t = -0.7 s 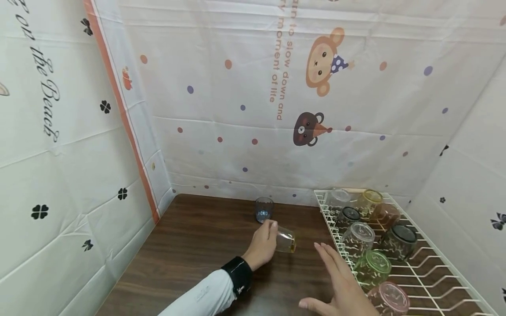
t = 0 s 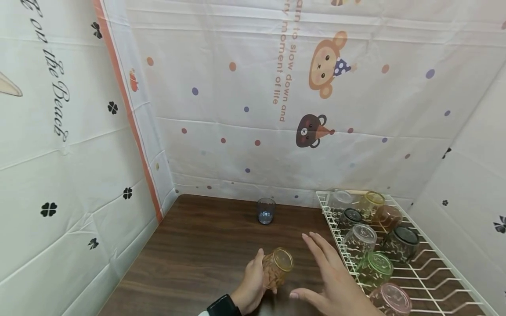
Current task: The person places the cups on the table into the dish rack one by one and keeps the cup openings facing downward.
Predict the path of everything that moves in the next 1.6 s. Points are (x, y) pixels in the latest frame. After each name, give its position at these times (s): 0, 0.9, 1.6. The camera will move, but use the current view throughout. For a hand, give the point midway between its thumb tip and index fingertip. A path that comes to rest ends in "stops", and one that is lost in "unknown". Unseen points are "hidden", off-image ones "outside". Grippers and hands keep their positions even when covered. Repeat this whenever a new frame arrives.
amber glass cup: (277, 266) (286, 274) (291, 278)
left hand: (272, 258) (289, 266) (294, 268)
right hand: (297, 267) (285, 272) (290, 275)

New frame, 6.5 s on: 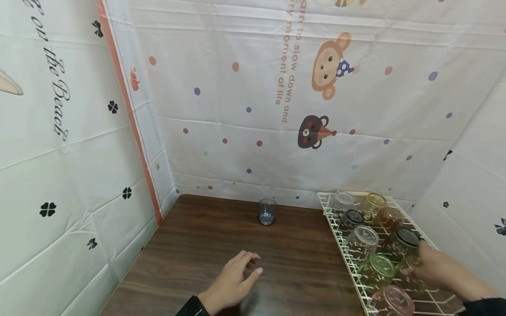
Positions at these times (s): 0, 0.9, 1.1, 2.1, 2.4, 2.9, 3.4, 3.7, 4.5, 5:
blue glass cup: (267, 212) (267, 212) hidden hidden hidden hidden hidden (272, 214) (301, 241) (306, 255)
left hand: (264, 268) (276, 219) (279, 210) (279, 207) (279, 208) (279, 208) (278, 207) (278, 203) (297, 228) (303, 244)

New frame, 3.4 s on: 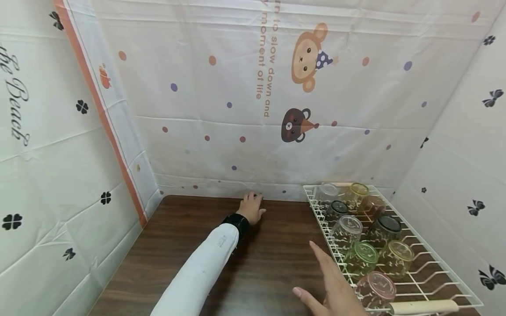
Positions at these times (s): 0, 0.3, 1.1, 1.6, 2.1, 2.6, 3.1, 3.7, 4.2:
blue glass cup: hidden (259, 210) (286, 236) (290, 250) (291, 252) (295, 249) (353, 241) (424, 259) (419, 276)
left hand: (265, 203) (265, 199) (283, 223) (288, 239) (289, 243) (291, 238) (278, 237) (272, 242) (273, 248)
right hand: (302, 266) (307, 259) (299, 244) (291, 249) (292, 251) (300, 248) (359, 238) (430, 252) (424, 275)

